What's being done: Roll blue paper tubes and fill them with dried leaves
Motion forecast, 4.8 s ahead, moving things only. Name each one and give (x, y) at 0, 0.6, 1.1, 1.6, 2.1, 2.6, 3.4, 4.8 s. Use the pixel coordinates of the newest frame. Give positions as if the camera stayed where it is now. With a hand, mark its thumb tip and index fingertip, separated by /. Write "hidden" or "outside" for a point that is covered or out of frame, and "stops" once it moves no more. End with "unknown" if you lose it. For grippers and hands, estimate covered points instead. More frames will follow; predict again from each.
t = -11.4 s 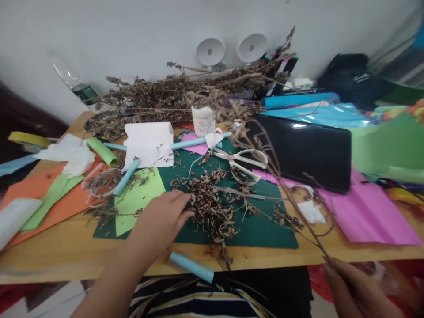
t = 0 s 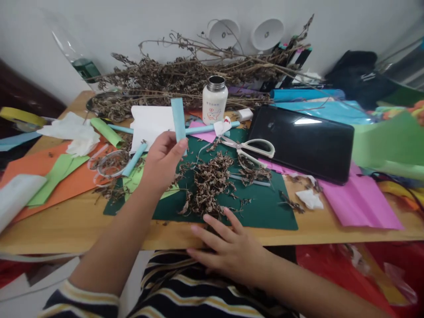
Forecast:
short light-blue paper tube: (179, 124) (156, 121) (109, 25) (171, 126) (184, 173) (172, 172) (185, 172) hidden
pile of crumbled dried leaves: (210, 184) (206, 161) (208, 163) (208, 163) (208, 161) (212, 160) stops
left hand: (184, 143)/(185, 143) (167, 139)/(162, 135) (137, 49)/(132, 50) (183, 142)/(184, 139) (188, 183)/(182, 176) (187, 169)/(192, 160) (194, 172)/(196, 169) (209, 159)/(203, 141)
right hand: (207, 266)/(193, 252) (204, 183)/(196, 164) (199, 253)/(195, 246) (211, 209)/(214, 210) (218, 178)/(221, 178) (227, 160)/(224, 163) (252, 143)/(248, 147) (240, 148)/(236, 153)

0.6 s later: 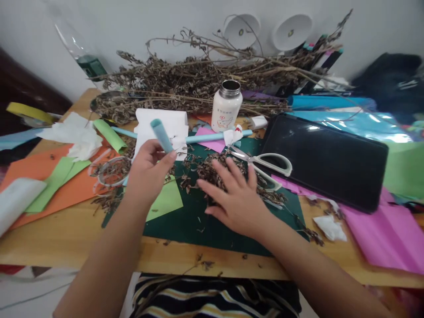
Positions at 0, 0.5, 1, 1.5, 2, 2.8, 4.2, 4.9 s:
short light-blue paper tube: (162, 137) (111, 23) (180, 143) (192, 195) (178, 200) (192, 195) hidden hidden
left hand: (173, 153)/(169, 148) (144, 50)/(138, 51) (191, 157)/(193, 153) (194, 202)/(188, 193) (194, 188)/(200, 178) (202, 191)/(203, 186) (222, 184)/(215, 160) (251, 182)/(233, 188)
right hand: (212, 205)/(204, 182) (202, 281)/(198, 272) (219, 234)/(222, 235) (228, 197)/(231, 195) (241, 182)/(237, 184) (272, 165)/(267, 168) (257, 170)/(251, 173) (274, 176)/(268, 186)

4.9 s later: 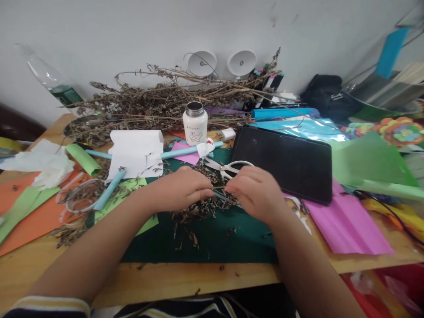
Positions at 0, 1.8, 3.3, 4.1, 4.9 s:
short light-blue paper tube: hidden (114, 219) (114, 219) (114, 219) (150, 207)
pile of crumbled dried leaves: (201, 205) (201, 205) (201, 205) (201, 205) (174, 194)
left hand: (213, 192)/(199, 200) outside (220, 181)/(215, 191) (191, 195)/(195, 194) (147, 208)/(144, 204)
right hand: (228, 185)/(229, 194) (224, 178)/(222, 180) (211, 170)/(219, 182) (232, 136)/(231, 143) (181, 229)/(178, 208)

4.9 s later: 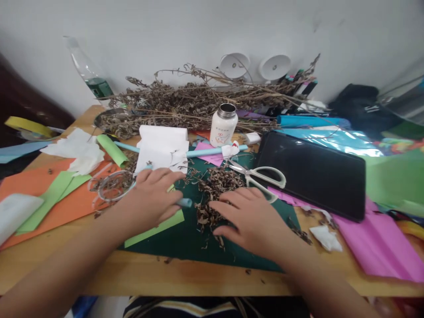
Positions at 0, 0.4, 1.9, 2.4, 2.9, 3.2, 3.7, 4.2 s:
short light-blue paper tube: (182, 202) (197, 194) hidden hidden (206, 210) (217, 196) (209, 195) hidden
pile of crumbled dried leaves: (217, 193) (219, 188) (216, 191) (216, 191) (237, 195) stops
left hand: (179, 203)/(176, 199) (203, 196)/(206, 198) unknown
right hand: (216, 228)/(211, 207) (219, 205)/(215, 204) (219, 198)/(213, 190) (222, 193)/(218, 192) (248, 179)/(247, 175) (240, 187)/(241, 184) (242, 185)/(245, 184) (239, 206)/(231, 184)

